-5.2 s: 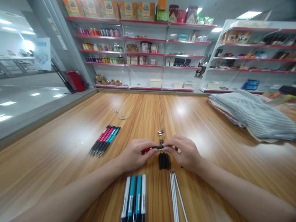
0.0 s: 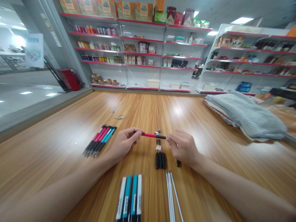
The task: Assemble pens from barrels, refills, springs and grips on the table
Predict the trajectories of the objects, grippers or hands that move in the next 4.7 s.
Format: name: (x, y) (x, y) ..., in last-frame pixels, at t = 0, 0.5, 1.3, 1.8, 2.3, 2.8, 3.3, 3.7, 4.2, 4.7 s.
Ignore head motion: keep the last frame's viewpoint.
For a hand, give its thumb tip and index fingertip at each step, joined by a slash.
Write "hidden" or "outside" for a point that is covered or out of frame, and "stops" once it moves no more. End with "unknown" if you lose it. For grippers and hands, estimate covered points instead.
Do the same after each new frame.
pink pen with black grip: (152, 136) (152, 132) (151, 133) (150, 132) (146, 132) (146, 132) (147, 137) (149, 148) stops
left hand: (141, 133)/(144, 135) (139, 129)/(140, 127) (139, 127)/(139, 127) (139, 128)/(139, 125) (137, 127)/(132, 123) (136, 126)/(132, 123) (138, 127)/(134, 122) (144, 131)/(142, 126) stops
right hand: (169, 139)/(172, 145) (168, 139)/(170, 145) (167, 140)/(169, 146) (167, 140)/(167, 144) (163, 140)/(164, 145) (163, 141)/(164, 145) (160, 152)/(164, 157) (158, 155)/(150, 148) (159, 157)/(146, 155) (158, 156)/(146, 152)

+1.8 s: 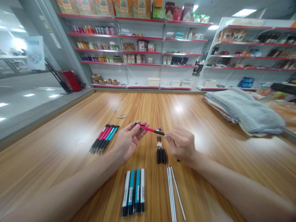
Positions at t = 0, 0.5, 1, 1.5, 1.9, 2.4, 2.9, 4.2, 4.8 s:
pink pen with black grip: (151, 130) (148, 130) (147, 130) (148, 134) (150, 145) (150, 145) (150, 143) (146, 137) (91, 123)
left hand: (140, 126)/(140, 123) (139, 125)/(133, 122) (138, 125)/(134, 122) (140, 125)/(136, 121) (145, 129)/(144, 124) (146, 130)/(144, 125) (145, 129)/(142, 125) (141, 125)/(140, 120) (104, 104)/(103, 106)
right hand: (167, 137)/(167, 141) (164, 138)/(165, 142) (164, 138)/(165, 142) (161, 148)/(165, 153) (159, 151)/(152, 145) (160, 153)/(148, 151) (159, 152)/(148, 149) (159, 149)/(150, 142) (159, 148)/(150, 142)

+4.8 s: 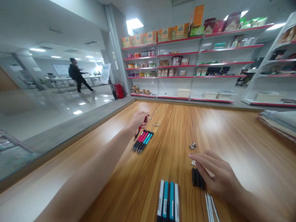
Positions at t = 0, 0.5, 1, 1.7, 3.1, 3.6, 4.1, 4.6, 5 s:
pink pen with black grip: (141, 128) (138, 130) (136, 132) (134, 137) (136, 142) stops
left hand: (151, 114)/(150, 116) (145, 116)/(144, 118) (145, 123)/(144, 125) (143, 131)/(142, 131) (152, 139)/(145, 135) (152, 139)/(145, 134) (159, 130)/(152, 124) (173, 139)/(172, 140) (171, 143)/(170, 146)
right hand: (200, 167)/(192, 157) (200, 166)/(190, 158) (200, 166)/(191, 159) (199, 166)/(191, 161) (199, 166)/(190, 162) (202, 162)/(195, 159) (212, 150)/(206, 148) (223, 150)/(217, 146) (226, 161)/(220, 157)

